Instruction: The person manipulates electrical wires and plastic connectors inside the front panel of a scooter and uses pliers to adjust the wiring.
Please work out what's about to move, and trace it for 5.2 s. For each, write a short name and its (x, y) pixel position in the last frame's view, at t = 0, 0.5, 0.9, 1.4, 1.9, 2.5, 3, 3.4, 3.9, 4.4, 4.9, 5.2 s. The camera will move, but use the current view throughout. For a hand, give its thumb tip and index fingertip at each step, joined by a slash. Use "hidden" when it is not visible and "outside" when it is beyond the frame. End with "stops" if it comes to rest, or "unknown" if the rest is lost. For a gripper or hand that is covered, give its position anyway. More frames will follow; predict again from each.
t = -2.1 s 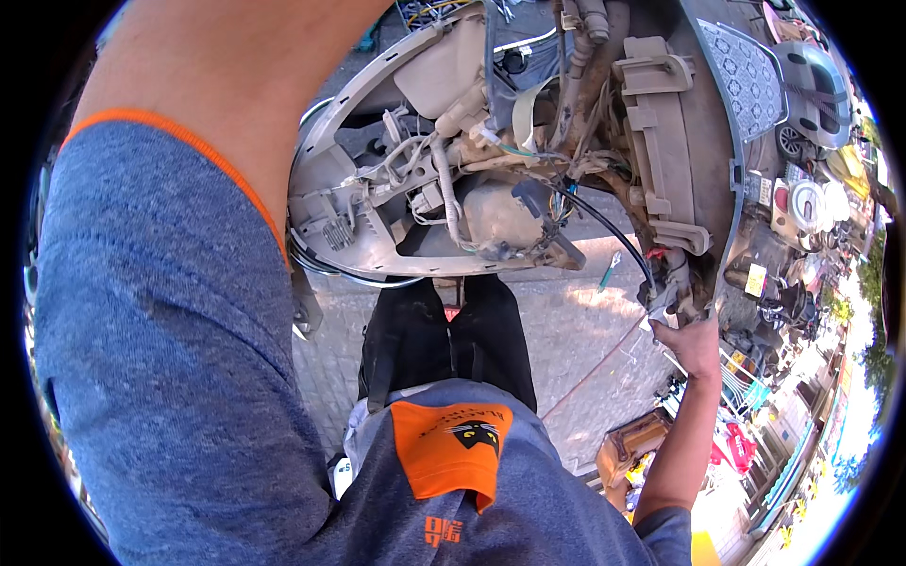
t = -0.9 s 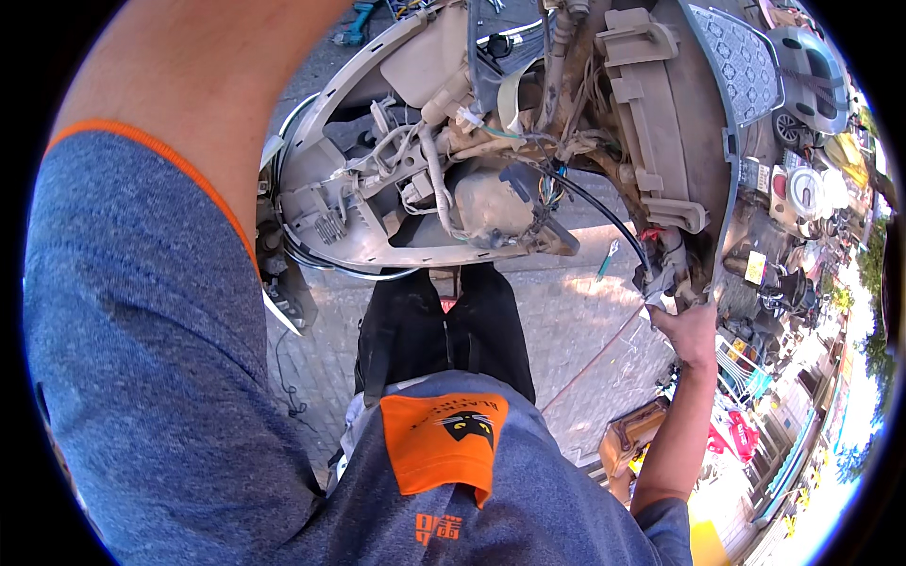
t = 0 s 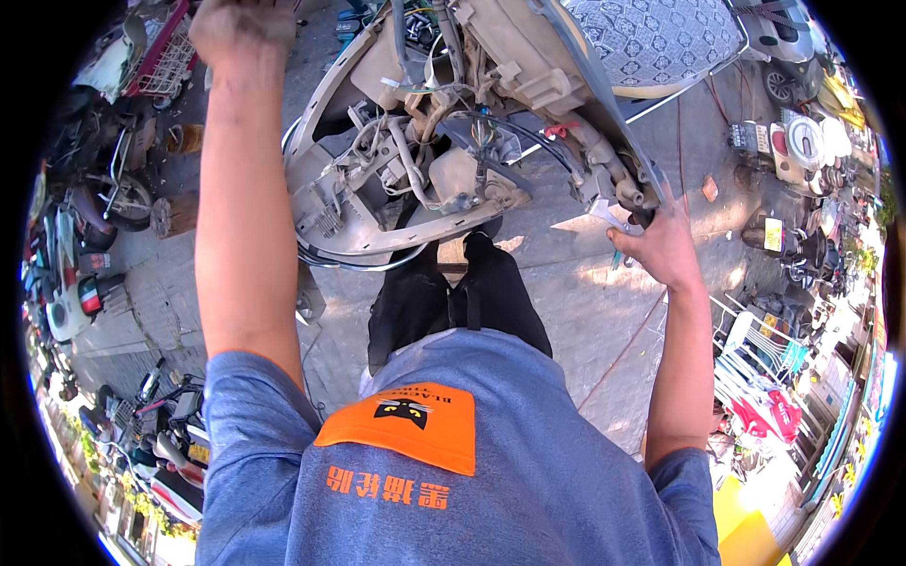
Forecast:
sleeved wire bundle with connectors: (483, 139) (488, 134) (470, 123) (469, 124) (478, 132) (474, 127) (475, 134) (489, 135) (481, 132) (457, 136) stops
scooter handlebar assembly: (545, 64) (538, 62) (547, 68) (550, 70) (548, 92) stops
left hand: outside (492, 145)/(490, 144) (481, 124)/(454, 124) (462, 116)/(467, 117) (466, 122)/(472, 124) (470, 140)/(465, 131) (470, 149)/(467, 146) (480, 144)/(474, 123) (466, 144)/(468, 122) (430, 127)/(443, 127) (456, 137)/(460, 127) (452, 133)/(458, 125)
right hand: (613, 234)/(645, 173) (602, 231)/(640, 157) (595, 237)/(643, 167) (621, 240)/(641, 205) (570, 271)/(558, 266) (484, 137)/(484, 128) (488, 134)/(479, 132) (503, 131)/(486, 141) (491, 138)/(486, 132) (432, 187)/(432, 163) (475, 127)/(458, 119) (468, 129)/(456, 119)

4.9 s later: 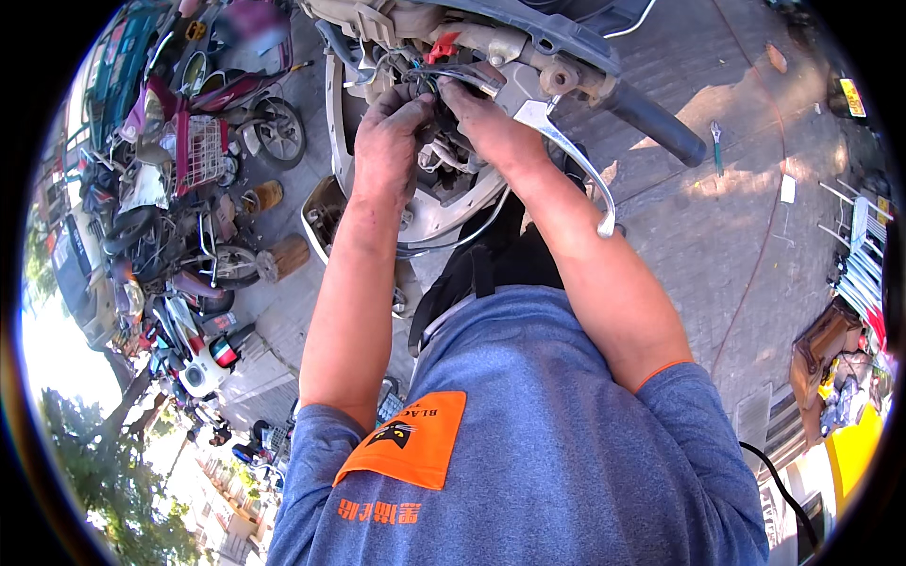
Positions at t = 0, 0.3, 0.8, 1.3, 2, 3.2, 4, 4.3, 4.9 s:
sleeved wire bundle with connectors: (429, 89) (429, 91) (427, 91) (426, 80) (424, 83) (425, 79) (422, 77) (434, 74) (435, 72)
left hand: (427, 100)/(428, 89) (422, 98)/(427, 88) (419, 96)/(425, 90) (407, 87)/(417, 79) (410, 91)/(412, 83) (420, 105)/(415, 87) (426, 91)/(417, 85) (430, 89)/(421, 82) (445, 87)/(428, 80)
right hand: (435, 83)/(428, 83) (439, 87)/(428, 83) (448, 99)/(442, 92) (432, 87)/(415, 85) (442, 79)/(442, 69) (428, 84)/(422, 75) (430, 78)/(425, 62) (449, 62)/(438, 71) (460, 89)/(443, 75)

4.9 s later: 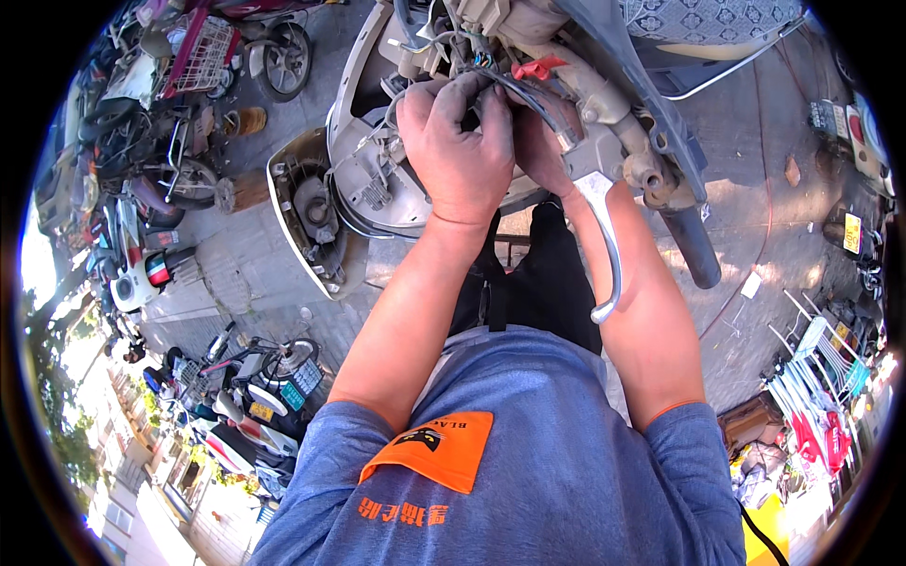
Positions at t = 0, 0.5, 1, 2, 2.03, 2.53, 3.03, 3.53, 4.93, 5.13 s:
sleeved wire bundle with connectors: (487, 74) (493, 76) (500, 76) (495, 85) (496, 84) (503, 96) stops
left hand: (495, 98)/(480, 82) (486, 94)/(473, 86) (492, 96)/(476, 93) (485, 106)/(476, 100) (485, 109)/(476, 102) (466, 224)/(472, 227) (468, 271)/(480, 278) (492, 257)/(494, 261) (535, 223)/(533, 217) (515, 211)/(513, 210)
right hand: (503, 102)/(492, 80) (516, 75)/(502, 77) (518, 65)/(519, 89) (521, 106)/(508, 97) (523, 112)/(512, 103) (601, 239)/(600, 232) (607, 265)/(610, 260) (545, 268)/(548, 263) (535, 216)/(537, 209) (521, 193)/(524, 184)

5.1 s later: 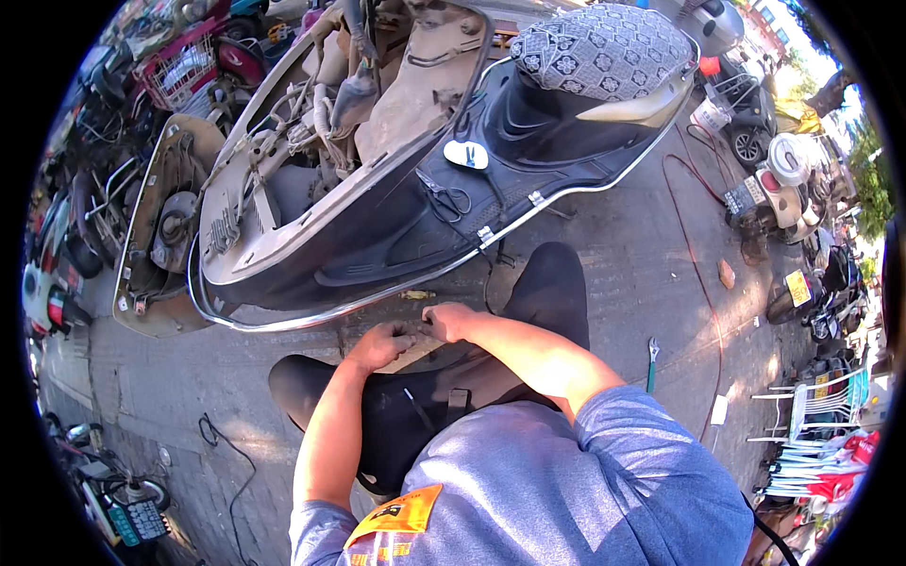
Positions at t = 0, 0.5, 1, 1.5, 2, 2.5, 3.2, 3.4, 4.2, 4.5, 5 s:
black-handled metal scissors: (444, 197) (437, 203) (461, 184) (486, 166) (537, 158) (503, 32) (458, 14) (454, 13) (450, 11) (443, 26) (465, 11)
sleeved wire bundle with connectors: (360, 42) (360, 42) (360, 42) (360, 42) (345, 30) (330, 19) outside outside outside outside outside
left hand: (414, 339)/(411, 342) (399, 349)/(396, 354) (387, 353)/(389, 357) (438, 35)/(428, 30) outside outside outside outside outside outside outside
right hand: (425, 330)/(430, 323) (435, 215)/(442, 207) (440, 203)/(452, 209) (485, 194)/(494, 182) (523, 194)/(537, 180) (498, 61)/(515, 57) (455, 41)/(470, 38) (448, 37)/(465, 34) (450, 49)/(472, 30) (430, 58)/(445, 55) (450, 46)/(442, 56)

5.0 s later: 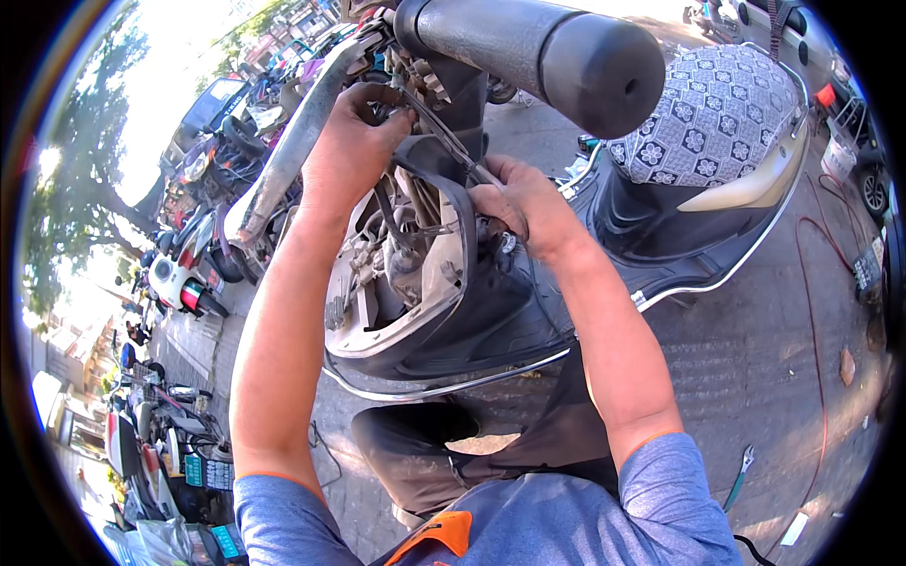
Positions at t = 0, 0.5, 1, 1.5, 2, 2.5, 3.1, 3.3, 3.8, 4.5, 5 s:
black-handled metal scissors: (466, 160) (461, 148) (477, 158) (470, 158) (458, 153) (461, 159) (473, 169) (479, 158) (469, 165) (485, 159) (479, 165)
right hand: (468, 195)/(471, 200) (478, 187)/(500, 164) (484, 195)/(482, 189) (481, 197)/(508, 176) (466, 197)/(487, 162) (470, 191)/(484, 178) (467, 196)/(474, 182) (473, 192)/(469, 186) (469, 192)/(490, 181) (467, 183)/(477, 198) (463, 191)/(495, 188)

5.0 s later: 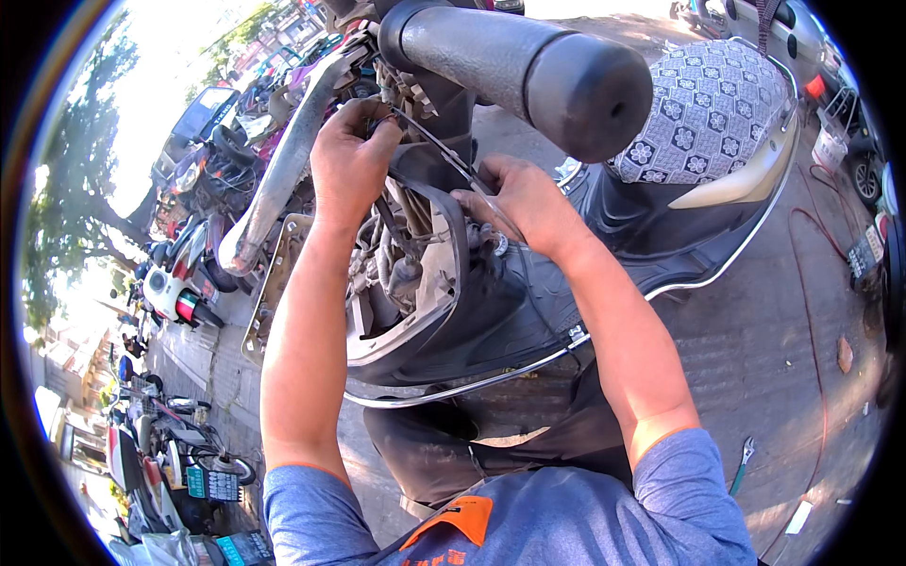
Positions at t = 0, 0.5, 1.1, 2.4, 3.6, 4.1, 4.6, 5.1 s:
black-handled metal scissors: (469, 174) (459, 169) (437, 154) (552, 293) (532, 306) (532, 306) (532, 306) hidden
sleeved wire bundle with connectors: (392, 113) (395, 113) (387, 111) (378, 116) (392, 122) (390, 115) (384, 120) (380, 137)
left hand: (391, 127)/(387, 115) (395, 122)/(387, 108) (390, 122)/(385, 111) (376, 115)/(375, 113) (368, 112)/(361, 117) (392, 110)/(367, 108) (375, 101)/(375, 85) (375, 99)/(374, 92)
right hand: (454, 199)/(485, 194) (458, 196)/(486, 179) (454, 193)/(472, 167) (545, 309)/(566, 298) (419, 130)/(417, 130) (402, 132)/(402, 121) (399, 135)/(405, 131) (394, 132)/(400, 116)

